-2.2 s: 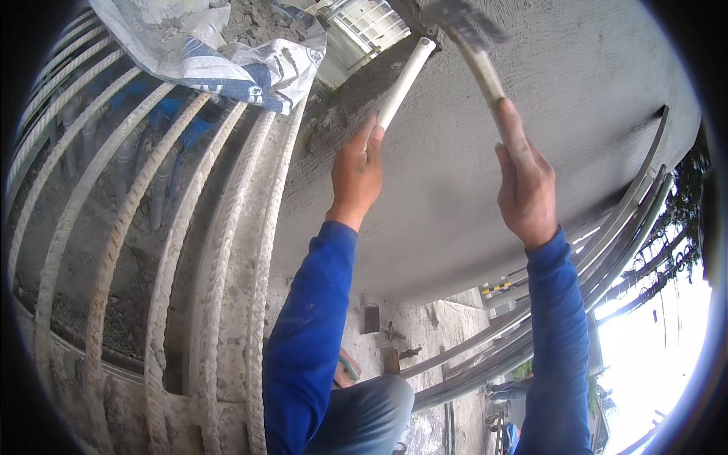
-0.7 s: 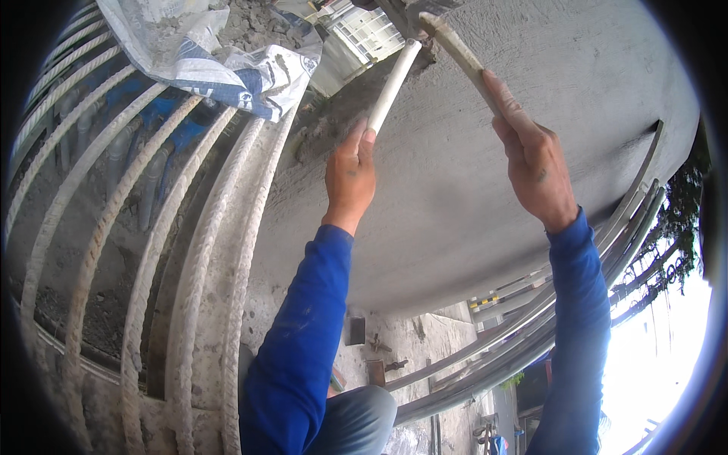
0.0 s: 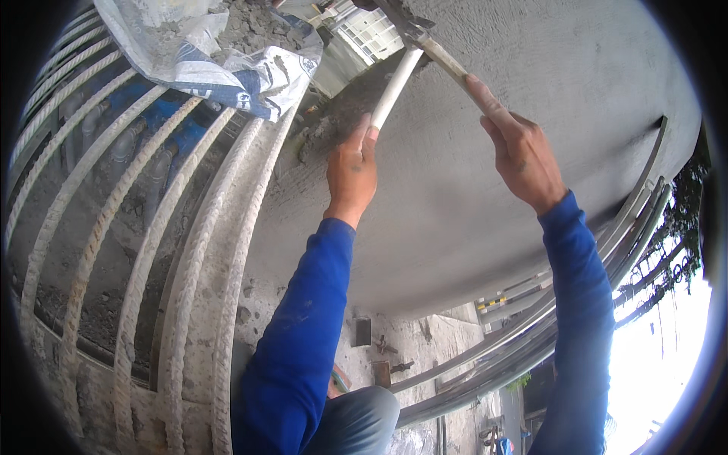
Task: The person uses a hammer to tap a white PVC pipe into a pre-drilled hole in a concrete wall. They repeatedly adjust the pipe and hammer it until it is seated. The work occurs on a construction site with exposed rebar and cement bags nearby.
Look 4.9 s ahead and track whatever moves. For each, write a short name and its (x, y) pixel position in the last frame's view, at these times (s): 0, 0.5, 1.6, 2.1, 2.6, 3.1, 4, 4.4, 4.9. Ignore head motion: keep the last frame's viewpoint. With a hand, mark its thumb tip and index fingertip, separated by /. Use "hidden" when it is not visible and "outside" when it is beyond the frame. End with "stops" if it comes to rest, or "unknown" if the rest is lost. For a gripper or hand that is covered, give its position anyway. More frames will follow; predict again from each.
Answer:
claw hammer with wooden handle: (450, 66) (504, 86) (499, 52) (477, 64) (430, 62) (464, 26) (484, 53) (474, 58) (453, 67)
short white PVC pipe: (386, 102) (388, 104) (383, 116) (400, 116) (347, 102) (348, 120) (349, 118) (355, 114) (359, 119)
left hand: (375, 136)/(370, 122) (381, 133)/(368, 123) (378, 149)/(383, 152) (388, 153)/(381, 141) (346, 137)/(345, 138) (335, 152)/(328, 150) (338, 152)/(324, 143) (341, 152)/(330, 143) (351, 151)/(338, 144)
right hand: (488, 129)/(479, 84) (512, 155)/(520, 106) (532, 139)/(520, 74) (517, 125)/(498, 76) (465, 135)/(453, 72) (480, 114)/(496, 37) (460, 136)/(476, 79) (448, 131)/(464, 76) (450, 141)/(472, 87)

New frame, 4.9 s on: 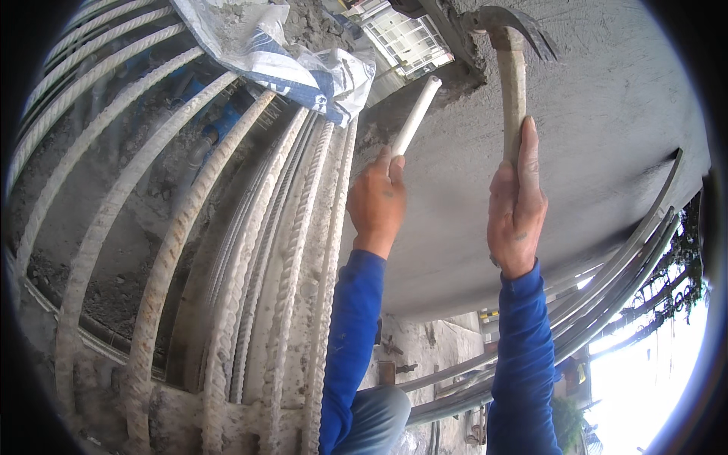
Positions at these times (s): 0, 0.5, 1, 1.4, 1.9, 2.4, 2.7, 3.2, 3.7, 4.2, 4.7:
claw hammer with wooden handle: (513, 100) (492, 112) (455, 113) (461, 107) (473, 91) (453, 114) (477, 98) (445, 107) (472, 93) (457, 92) (424, 100)
short white PVC pipe: (409, 130) (417, 140) (409, 140) (402, 136) (391, 140) (401, 137) (396, 137) (396, 139) (392, 136) (401, 141) (393, 139)
left hand: (400, 160)/(386, 151) (411, 170)/(396, 158) (408, 168)/(398, 160) (399, 158)/(385, 148) (388, 165)/(372, 155) (395, 162)/(380, 151) (391, 160)/(377, 149) (395, 161)/(379, 149) (387, 161)/(372, 148) (399, 174)/(382, 161) (393, 169)/(377, 158)
right hand: (501, 167)/(528, 122) (485, 167)/(499, 127) (469, 162)/(475, 120) (479, 154)/(486, 115) (470, 147)/(484, 105) (459, 162)/(474, 122) (463, 151)/(479, 111) (457, 145)/(463, 116) (467, 143)/(484, 107) (461, 139)/(472, 106) (450, 137)/(451, 95)

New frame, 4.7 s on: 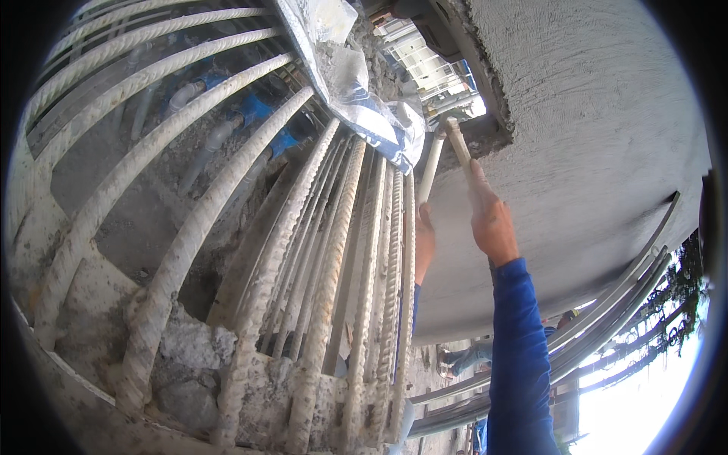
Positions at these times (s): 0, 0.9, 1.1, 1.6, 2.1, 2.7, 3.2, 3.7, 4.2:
claw hammer with wooden handle: (463, 155) (471, 148) (501, 142) (447, 168) (489, 177) (477, 182) (583, 176) (527, 166) (503, 170)
short white PVC pipe: (428, 180) (423, 182) (432, 194) (432, 196) (429, 202) (433, 200) (441, 193) (450, 187) (442, 189)
left hand: (425, 206)/(411, 194) (420, 209)/(408, 198) (428, 227)/(415, 212) (428, 233)/(416, 217) (424, 237)/(412, 221) (425, 238)/(413, 220) (434, 227)/(421, 212) (446, 221)/(432, 208) (437, 217)/(425, 201)
right hand: (479, 187)/(485, 154) (476, 186)/(484, 154) (503, 191)/(516, 157) (459, 212)/(463, 178) (492, 234)/(509, 198) (483, 227)/(492, 197) (562, 241)/(590, 197) (524, 228)/(539, 186) (510, 214)/(521, 176)

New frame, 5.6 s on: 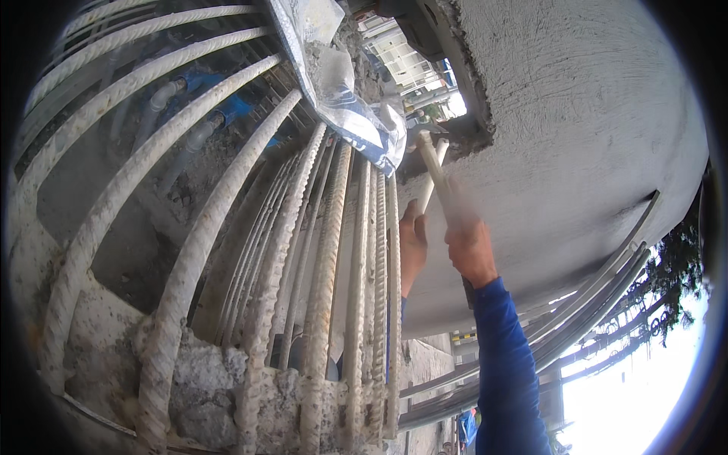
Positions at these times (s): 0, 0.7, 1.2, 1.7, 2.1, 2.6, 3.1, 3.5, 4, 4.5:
claw hammer with wooden handle: (436, 173) (474, 169) (503, 140) (470, 143) (466, 156) (471, 148) (410, 338) (395, 341) (357, 305) (358, 303)
short white PVC pipe: (427, 191) (428, 183) (428, 168) (416, 161) (432, 176) (412, 167) (401, 278) (416, 285) (403, 285) (394, 292)
left hand: (423, 215)/(410, 199) (412, 208)/(398, 194) (429, 193)/(416, 182) (423, 185)/(412, 174) (425, 191)/(413, 183) (411, 188)/(405, 179) (401, 299)/(394, 296) (411, 301)/(406, 283) (410, 292)/(400, 289) (407, 294)/(396, 296)
right hand: (458, 210)/(467, 176) (472, 208)/(480, 179) (500, 192)/(515, 155) (484, 184)/(491, 152) (473, 185)/(483, 151) (476, 194)/(488, 166) (393, 331)/(383, 337) (394, 325)/(387, 330) (357, 299)/(352, 292) (346, 298)/(335, 290)

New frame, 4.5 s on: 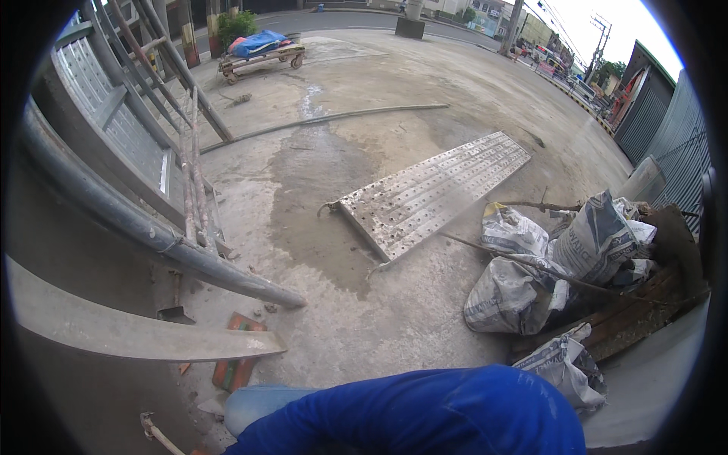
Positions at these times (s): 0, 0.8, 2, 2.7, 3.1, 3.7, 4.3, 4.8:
claw hammer with wooden handle: (166, 441) outside (160, 441) hidden hidden hidden hidden hidden
right hand: outside outside outside/(173, 454) unknown

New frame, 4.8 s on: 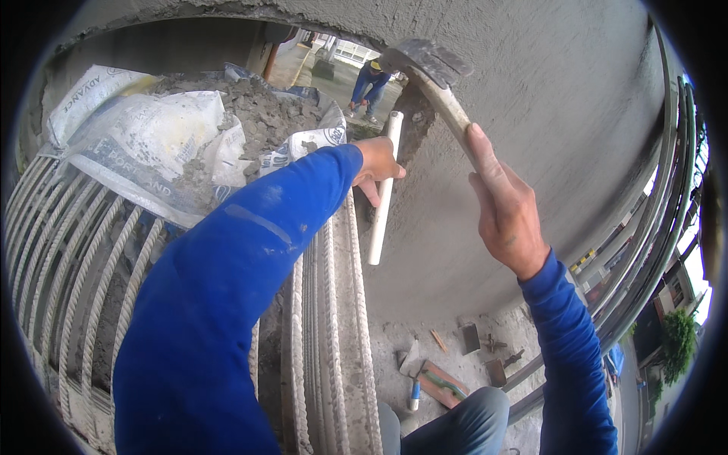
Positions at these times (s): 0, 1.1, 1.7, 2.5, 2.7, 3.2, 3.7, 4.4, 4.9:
claw hammer with wooden handle: (453, 114) (447, 108) (472, 102) (438, 134) (426, 135) (450, 144) (421, 147) (508, 109) (483, 104)
short white PVC pipe: (386, 188) (384, 169) (390, 194) (395, 199) (386, 202) (387, 199) (384, 204) (407, 164) (412, 175)
left hand: (407, 171)/(385, 165) (390, 144)/(377, 142) (400, 166)/(384, 169) (394, 190)/(375, 160) (397, 184)/(364, 158) (389, 192)/(382, 176) (391, 185)/(372, 160) (412, 138)/(397, 134) (417, 146)/(404, 138)
right hand: (471, 178)/(468, 124) (480, 182)/(474, 121) (508, 182)/(503, 115) (479, 197)/(461, 142) (467, 195)/(450, 138) (472, 205)/(464, 151) (457, 199)/(444, 151) (518, 182)/(533, 119) (506, 175)/(504, 107)

